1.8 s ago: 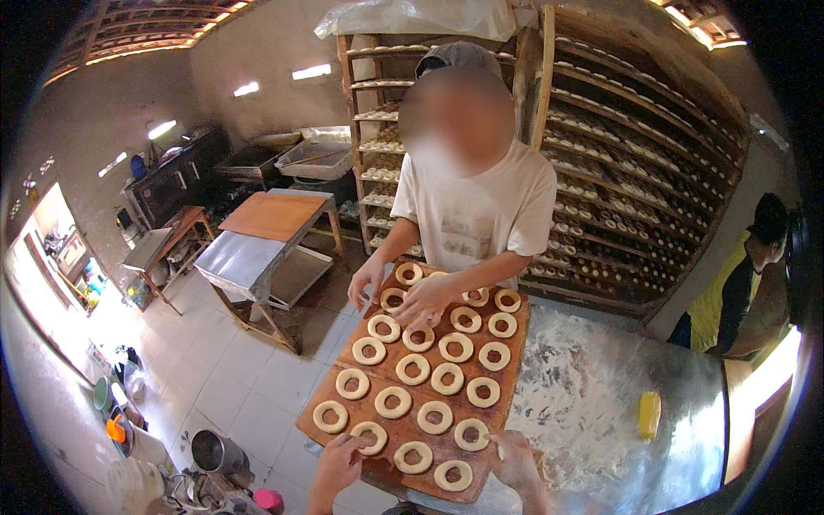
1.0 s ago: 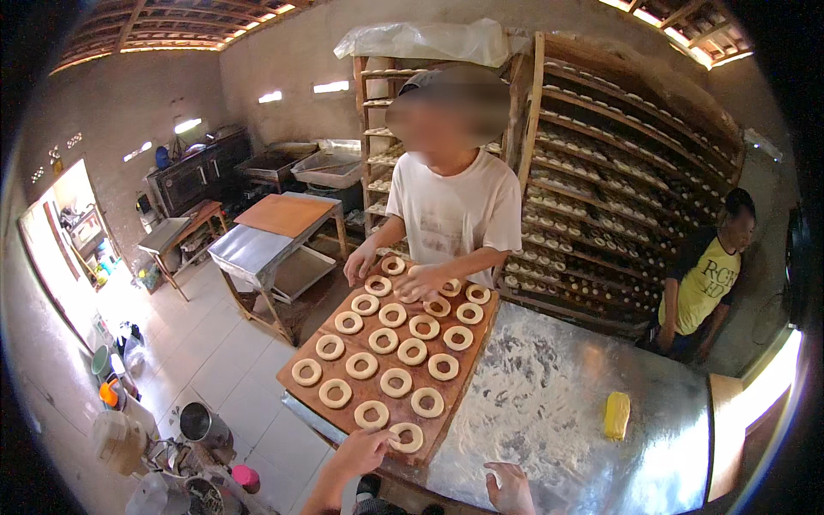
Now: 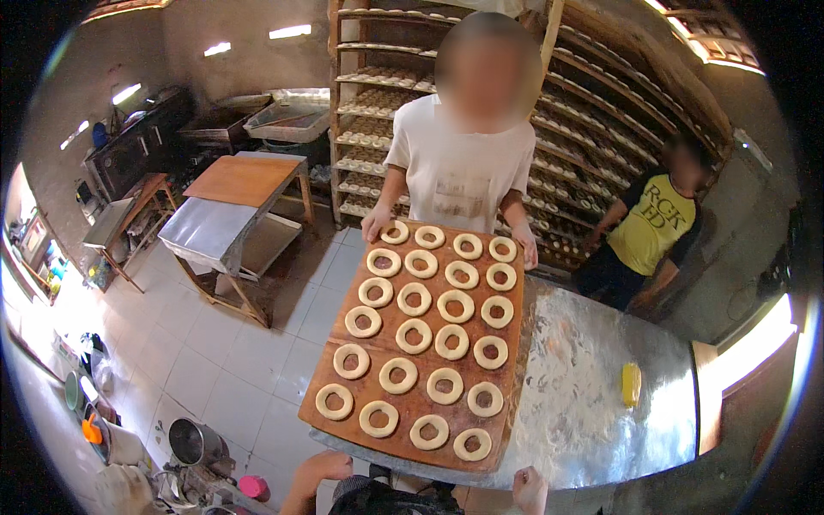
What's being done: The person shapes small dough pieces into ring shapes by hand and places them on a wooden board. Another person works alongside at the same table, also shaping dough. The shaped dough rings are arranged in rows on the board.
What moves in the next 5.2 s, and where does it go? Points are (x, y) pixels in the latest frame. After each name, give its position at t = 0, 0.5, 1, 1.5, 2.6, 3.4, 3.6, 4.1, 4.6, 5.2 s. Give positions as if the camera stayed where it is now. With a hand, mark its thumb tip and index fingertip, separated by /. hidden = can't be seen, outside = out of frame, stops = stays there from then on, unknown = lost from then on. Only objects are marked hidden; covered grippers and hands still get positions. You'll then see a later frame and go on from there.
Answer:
dough piece: hidden (428, 444) (430, 448) (517, 427) (517, 449) (480, 468) (472, 464) (444, 429) (427, 435) (422, 434)
dough piece: hidden (474, 453) (463, 452) (544, 436) (520, 430) stops
dough piece: hidden (444, 401) (444, 401) (444, 401) (444, 401) (444, 401) (444, 401) (444, 401) (444, 401) (520, 404)
dough piece: hidden (481, 415) (481, 415) (481, 415) (481, 415) (481, 415) (481, 415) (481, 415) (481, 415) (545, 421)
left hand: (348, 472)/(346, 471) (379, 448)/(380, 442) (422, 461)/(425, 448) (508, 433)/(514, 423) (503, 453)/(512, 433) (460, 451)/(459, 448) (456, 446)/(455, 444) (441, 414)/(431, 406) (415, 425)/(416, 393) (516, 409)/(517, 399)
right hand: (519, 476)/(520, 474) (483, 462)/(490, 455) (459, 455)/(473, 442) (544, 437)/(553, 425) (522, 451)/(508, 435) (528, 449)/(499, 444) (482, 440)/(467, 428) (452, 413)/(451, 405) (447, 431)/(468, 411) (536, 426)/(545, 412)

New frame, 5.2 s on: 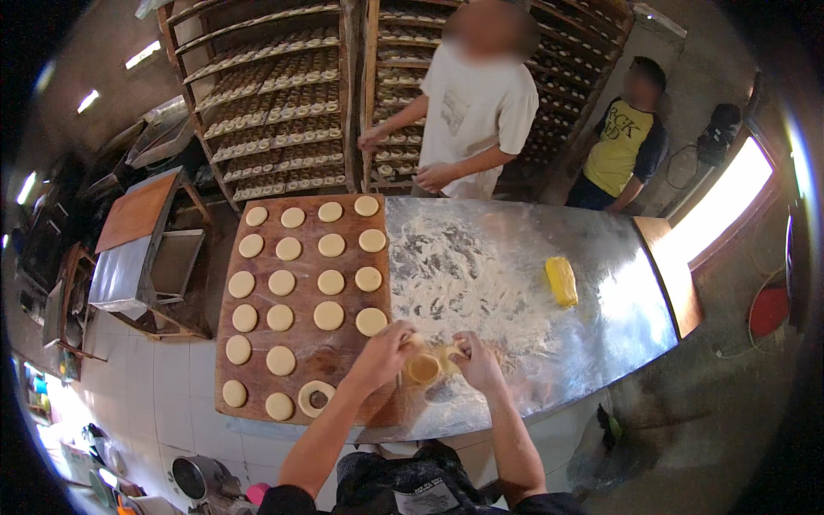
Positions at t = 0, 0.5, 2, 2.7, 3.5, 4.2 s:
dough piece: (424, 370) (468, 347) (409, 390) (364, 395) stops
dough piece: (409, 341) (420, 368) (420, 368) (420, 368) (420, 368) (456, 367)
dough piece: (453, 351) (439, 332) stops
left hand: (411, 347)/(410, 335) (460, 358)/(449, 356) (402, 382)/(397, 371) (374, 380)/(372, 379) (366, 396)/(355, 364) (454, 375)/(445, 366)
right hand: (449, 358)/(457, 339) (468, 356)/(474, 342) (449, 362)/(408, 352) (369, 388)/(371, 367) (387, 393)/(410, 367) (451, 379)/(462, 354)

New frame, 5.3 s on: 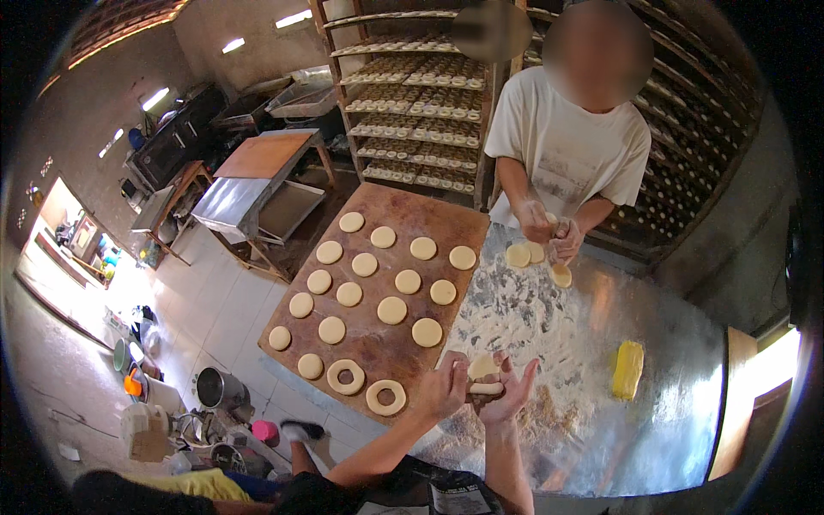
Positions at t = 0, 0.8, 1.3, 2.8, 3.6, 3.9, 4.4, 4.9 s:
dough piece: (484, 388) (406, 363) stops
dough piece: (483, 368) (483, 368) (483, 368) (500, 389) (403, 362) (379, 354) (375, 340) (373, 344)
left hand: (463, 364)/(463, 359) (412, 337)/(403, 311) (405, 349)/(404, 318) (496, 400)/(491, 384) (406, 354)/(409, 346) (377, 337)/(380, 338) (369, 327)/(373, 325) (373, 335)/(366, 305)
right hand: (539, 366)/(504, 362) (429, 340)/(457, 329) (431, 357)/(454, 337) (500, 392)/(517, 371) (425, 348)/(412, 340) (413, 340)/(387, 324) (413, 318)/(392, 309) (389, 332)/(413, 306)

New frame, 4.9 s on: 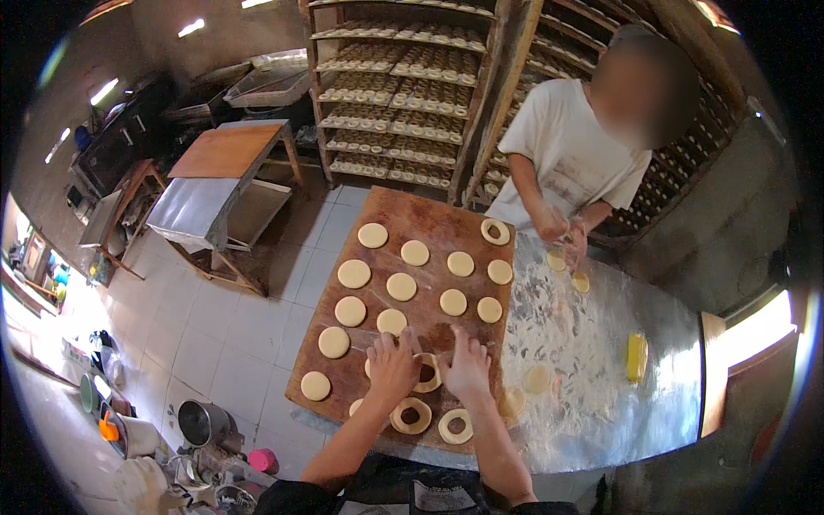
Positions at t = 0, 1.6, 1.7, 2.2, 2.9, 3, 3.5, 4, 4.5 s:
dough piece: (511, 403) (539, 405) (538, 407) (526, 406) (503, 361) (500, 351) (483, 339) stops
dough piece: (537, 379) (537, 379) (537, 379) (537, 379) (537, 379) (537, 379) (537, 379) (527, 377) (563, 391)
left hand: (417, 362)/(405, 331) (526, 407)/(531, 388) (525, 409)/(529, 389) (504, 389)/(502, 382) (491, 339)/(487, 333) (492, 335)/(487, 330) (466, 335)/(467, 301) (486, 350)/(476, 329) (549, 396)/(538, 386)
right hand: (438, 357)/(459, 326) (538, 409)/(531, 383) (545, 408)/(534, 386) (539, 374)/(505, 365) (513, 337)/(496, 326) (515, 334)/(501, 320) (485, 340)/(505, 318) (517, 374)/(529, 361) (544, 392)/(555, 364)

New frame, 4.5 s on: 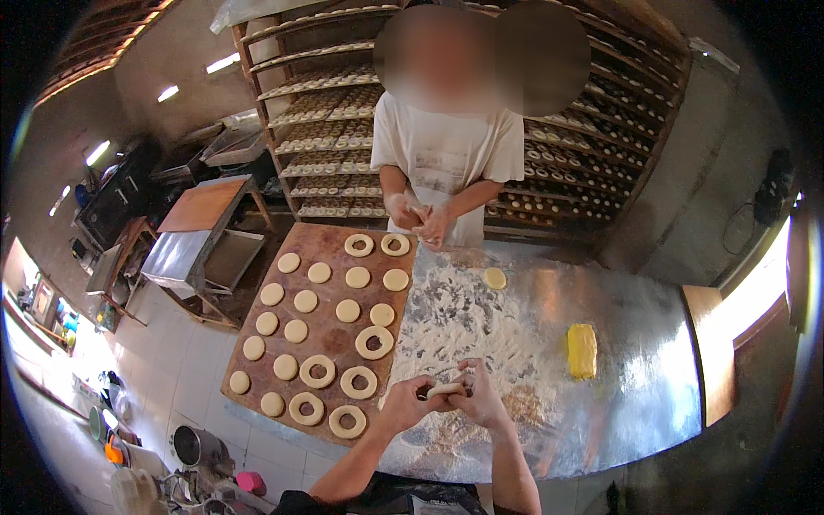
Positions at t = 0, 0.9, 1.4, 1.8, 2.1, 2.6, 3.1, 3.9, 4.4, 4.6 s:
dough piece: (445, 389) (390, 389) (332, 352) (333, 344) (334, 337) stops
dough piece: (266, 323) (266, 323) (266, 323) (266, 323) (266, 323) (266, 323) (268, 323) (418, 375) (425, 385) (401, 383)
dough piece: (295, 331) (295, 331) (295, 331) (295, 331) (295, 331) (295, 331) (297, 331) (442, 377) (432, 379) (427, 380)
left hand: (445, 396)/(436, 387) (377, 374)/(378, 368) (342, 344)/(343, 344) (335, 329)/(339, 328) (344, 306)/(339, 300) (332, 333)/(329, 307) (281, 329)/(276, 321) (422, 386)/(420, 371) (422, 385)/(418, 364) (399, 382)/(396, 356)
right hand: (449, 394)/(461, 364) (407, 358)/(389, 351) (362, 342)/(346, 337) (359, 325)/(352, 319) (353, 310)/(373, 301) (352, 339)/(365, 309) (298, 337)/(301, 324) (439, 383)/(445, 371) (428, 377)/(439, 349) (426, 387)/(415, 365)

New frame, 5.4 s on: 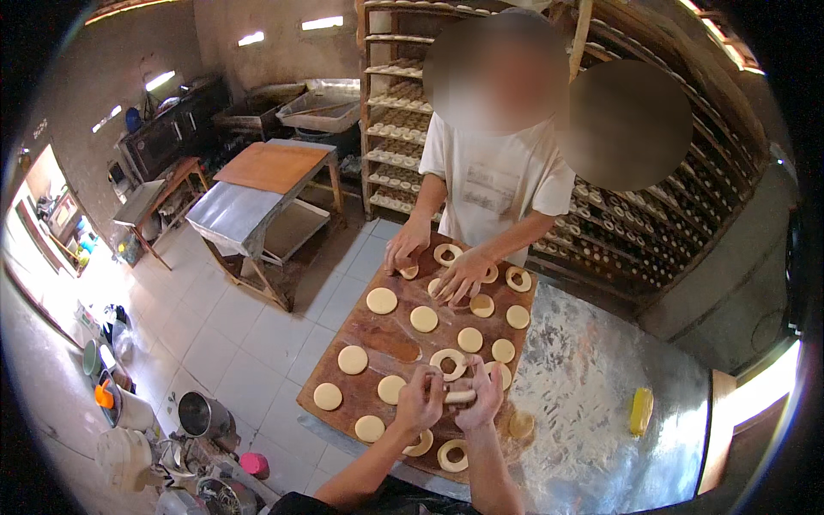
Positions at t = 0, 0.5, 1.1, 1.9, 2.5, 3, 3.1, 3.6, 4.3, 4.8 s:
dough piece: (460, 397) (431, 368) (407, 351) (403, 352) (403, 352) (403, 352) (403, 352) (403, 352) (403, 352) hidden
dough piece: (520, 425) (520, 425) (520, 425) (524, 423) (555, 427) (551, 432) (542, 431) (436, 394) (371, 326) (362, 329)
left hand: (442, 379)/(440, 376) (421, 354)/(421, 354) (401, 328)/(389, 311) (405, 366)/(401, 344) (539, 435)/(528, 430) (527, 428)/(535, 407) (523, 430)/(529, 407) (437, 379)/(435, 375) (377, 319)/(379, 320) (367, 322)/(352, 297)
right hand: (467, 367)/(451, 358) (435, 349)/(426, 334) (426, 330)/(451, 310) (516, 409)/(532, 397) (539, 436)/(551, 417) (557, 429)/(550, 408) (542, 414)/(537, 401) (464, 375)/(442, 366) (397, 319)/(381, 305) (384, 324)/(406, 302)

